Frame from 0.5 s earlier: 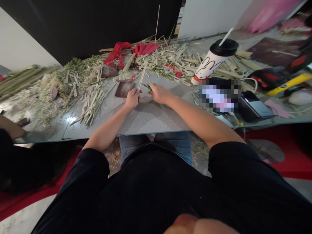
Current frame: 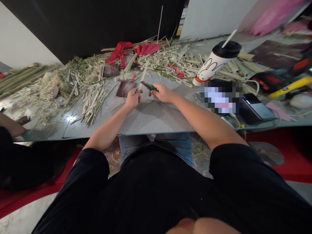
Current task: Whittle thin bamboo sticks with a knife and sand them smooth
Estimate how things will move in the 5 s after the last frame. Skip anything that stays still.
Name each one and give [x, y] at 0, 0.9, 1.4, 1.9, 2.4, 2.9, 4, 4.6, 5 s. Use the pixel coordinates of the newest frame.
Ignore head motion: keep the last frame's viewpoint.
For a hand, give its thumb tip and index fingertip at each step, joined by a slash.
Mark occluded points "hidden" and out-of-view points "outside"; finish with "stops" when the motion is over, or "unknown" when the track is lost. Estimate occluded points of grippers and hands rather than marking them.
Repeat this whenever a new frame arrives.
thin bamboo stick: [142, 81] [145, 85] [146, 84] [147, 83] [148, 82] [150, 85] [149, 92] [150, 89] [148, 94]
green-handled knife: [152, 88] [152, 93] [151, 92] [164, 82] [158, 86] [154, 91] [164, 83] [154, 92] [154, 89]
right hand: [150, 92]/[150, 94] [153, 95]/[154, 96] [153, 93]/[153, 94] [163, 85]/[166, 85] [155, 86]/[156, 88] [154, 88]/[156, 91] [162, 84]/[162, 85] [154, 90]/[155, 92] [157, 90]/[156, 90]

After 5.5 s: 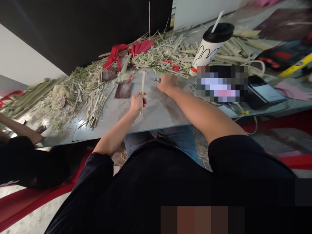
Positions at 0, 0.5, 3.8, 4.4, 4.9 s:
thin bamboo stick: [143, 93] [145, 90] [146, 87] [152, 92] [146, 92]
green-handled knife: [159, 81] [150, 89] [151, 88] [164, 77] [151, 89]
left hand: [142, 96]/[145, 95] [144, 92]/[148, 95] [147, 90]/[148, 95] [151, 94]/[154, 98] [146, 89]/[149, 93]
right hand: [159, 80]/[160, 82] [150, 89]/[152, 90] [147, 86]/[152, 90] [162, 74]/[167, 77] [150, 89]/[152, 91]

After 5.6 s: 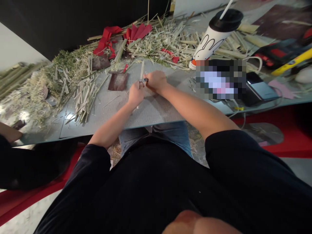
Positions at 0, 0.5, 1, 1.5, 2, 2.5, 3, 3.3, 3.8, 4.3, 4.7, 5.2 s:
thin bamboo stick: [140, 84] [142, 84] [142, 85] [141, 85] [141, 85] [142, 85] [142, 86] [142, 87] [140, 89] [140, 88] [141, 90] [141, 93]
green-handled knife: [147, 80] [159, 67] [148, 81] [147, 80] [163, 67] [150, 77] [148, 80] [148, 79] [147, 79] [157, 71] [148, 80] [146, 80]
right hand: [145, 75]/[148, 79] [155, 67]/[157, 71] [145, 79]/[149, 81] [145, 77]/[148, 79] [162, 64]/[167, 68] [149, 78]/[150, 79] [147, 81]/[149, 82] [147, 80]/[149, 82] [148, 78]/[150, 79] [155, 73]/[156, 76] [146, 82]/[148, 83] [146, 80]/[149, 82]

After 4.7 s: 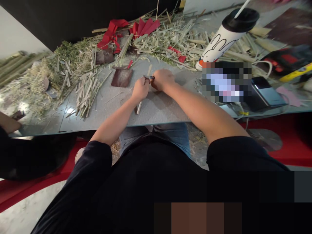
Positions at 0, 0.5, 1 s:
green-handled knife: [152, 78] [151, 78] [157, 70]
right hand: [150, 80]/[153, 81] [150, 77]/[153, 80] [156, 72]/[160, 72]

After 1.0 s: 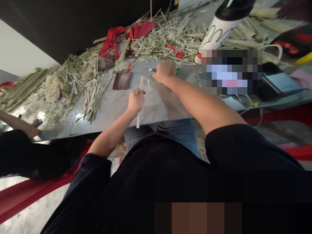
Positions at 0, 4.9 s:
green-handled knife: [156, 70] [133, 104]
right hand: [155, 72]/[159, 72] [130, 124]/[118, 102]

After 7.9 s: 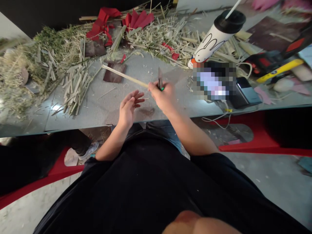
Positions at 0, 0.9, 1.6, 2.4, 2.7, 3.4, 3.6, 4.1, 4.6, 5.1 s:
thin bamboo stick: [138, 102] [142, 84] [141, 97] [143, 93] [142, 89] [143, 97] [141, 96] [138, 96] [137, 96] [143, 108]
green-handled knife: [152, 84] [147, 96] [153, 80] [151, 73] [149, 92] [148, 93] [146, 95] [143, 92] [144, 82] [148, 73]
left hand: [131, 92]/[138, 92] [143, 97]/[144, 104] [141, 105]/[144, 110] [144, 103]/[147, 104] [142, 96]/[145, 100] [143, 99]/[146, 102] [143, 98]/[143, 102] [141, 95]/[141, 100] [140, 95]/[140, 99] [140, 109]/[142, 112]

